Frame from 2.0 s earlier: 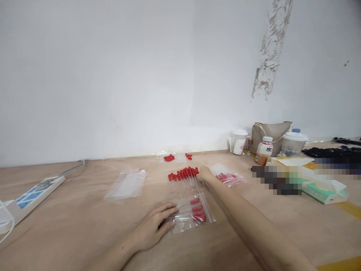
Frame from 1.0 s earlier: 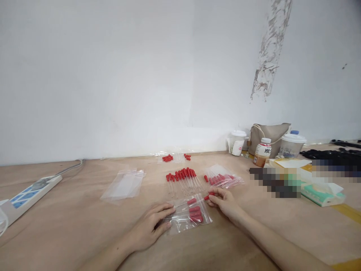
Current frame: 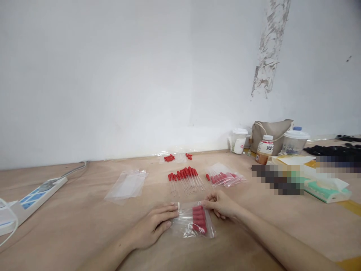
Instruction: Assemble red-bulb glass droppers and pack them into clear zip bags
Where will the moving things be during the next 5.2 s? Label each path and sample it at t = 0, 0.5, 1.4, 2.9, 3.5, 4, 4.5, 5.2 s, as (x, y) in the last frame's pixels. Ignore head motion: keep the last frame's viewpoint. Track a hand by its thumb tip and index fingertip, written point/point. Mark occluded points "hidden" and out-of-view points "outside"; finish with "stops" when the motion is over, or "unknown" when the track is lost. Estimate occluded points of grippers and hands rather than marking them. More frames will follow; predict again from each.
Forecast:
clear zip bag: (192, 221) (173, 229) (153, 186) stops
clear zip bag: hidden hidden (130, 183) (185, 215) (186, 212) (187, 213) stops
red-bulb glass dropper: hidden hidden hidden (215, 195) (199, 206) (187, 215) stops
left hand: (170, 222)/(181, 214) (186, 256)/(189, 223) (136, 178)/(130, 174) (176, 237)/(185, 219) (177, 237)/(186, 216) unknown
right hand: (202, 202)/(207, 207) (200, 217)/(199, 218) (209, 199)/(210, 200) (218, 186)/(221, 179) (205, 207)/(207, 205) (198, 214)/(197, 212) (205, 185)/(204, 183) (201, 175)/(201, 175)

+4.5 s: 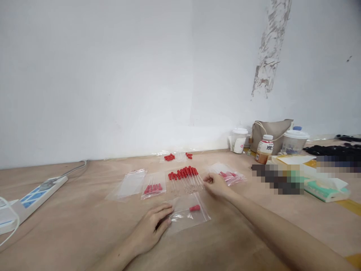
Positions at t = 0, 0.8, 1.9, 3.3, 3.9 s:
red-bulb glass dropper: hidden (203, 178) (200, 205) (190, 214) (190, 214)
left hand: (170, 219)/(176, 209) (171, 222)/(178, 209) (171, 227)/(176, 206) (173, 227)/(180, 210) unknown
right hand: (205, 184)/(204, 182) (201, 174)/(201, 174) (207, 205)/(208, 203) unknown

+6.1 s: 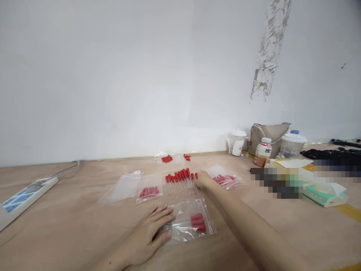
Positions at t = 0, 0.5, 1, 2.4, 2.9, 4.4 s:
red-bulb glass dropper: (198, 182) (222, 196) (218, 194) (188, 215) (188, 215) hidden
red-bulb glass dropper: (193, 183) (193, 183) (193, 183) (193, 183) hidden (190, 213)
right hand: (195, 183)/(195, 180) (220, 189)/(228, 179) (219, 190)/(225, 183) (210, 200)/(208, 197) unknown

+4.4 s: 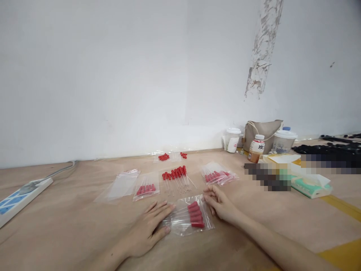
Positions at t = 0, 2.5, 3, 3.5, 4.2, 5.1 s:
clear zip bag: (190, 215) (148, 185) stops
red-bulb glass dropper: hidden hidden (213, 188) (207, 194) (197, 210) (185, 214)
left hand: (169, 229)/(177, 207) (167, 235)/(175, 212) (167, 226)/(175, 211) (167, 228)/(174, 210) (166, 228)/(172, 209) (164, 221)/(170, 208)
right hand: (203, 196)/(204, 196) (204, 177)/(202, 174) (210, 187)/(220, 174) (208, 187)/(212, 182) (205, 212)/(204, 208) (198, 206)/(200, 207)

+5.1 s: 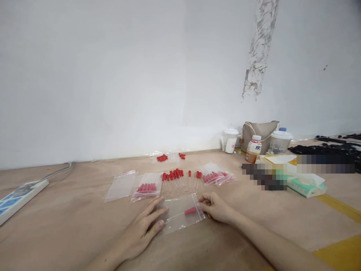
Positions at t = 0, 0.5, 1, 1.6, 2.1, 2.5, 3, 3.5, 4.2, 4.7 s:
red-bulb glass dropper: hidden (198, 180) (200, 177) (208, 191) (191, 204) (185, 212) (183, 216) stops
red-bulb glass dropper: hidden hidden (192, 180) (192, 180) (192, 180) (192, 180) (192, 180) (198, 179) (210, 191) (197, 201)
left hand: (162, 222)/(169, 209) (162, 227)/(172, 217) (162, 227)/(172, 219) (162, 228)/(173, 219) (163, 228)/(171, 211) (162, 228)/(169, 209) (162, 228)/(171, 216) (163, 228)/(172, 217) (163, 228)/(171, 217) (163, 228)/(171, 213)
right hand: (196, 207)/(198, 208) (199, 177)/(199, 176) (199, 173)/(200, 176) (209, 186)/(214, 179) (199, 205)/(198, 199) (194, 201)/(196, 204) (201, 182)/(201, 182) (195, 173)/(196, 169) (212, 183)/(216, 177) (205, 191)/(210, 190)

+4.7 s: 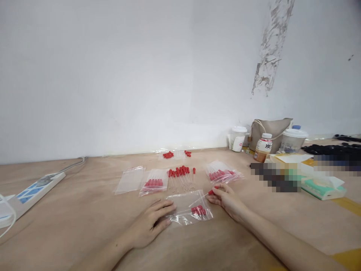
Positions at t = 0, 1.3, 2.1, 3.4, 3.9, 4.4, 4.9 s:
red-bulb glass dropper: (194, 177) (198, 174) (199, 193) hidden hidden hidden hidden
red-bulb glass dropper: hidden hidden hidden hidden (215, 184) (204, 192) (190, 200)
right hand: (211, 188)/(216, 187) (201, 167)/(200, 162) (206, 186)/(208, 185) unknown

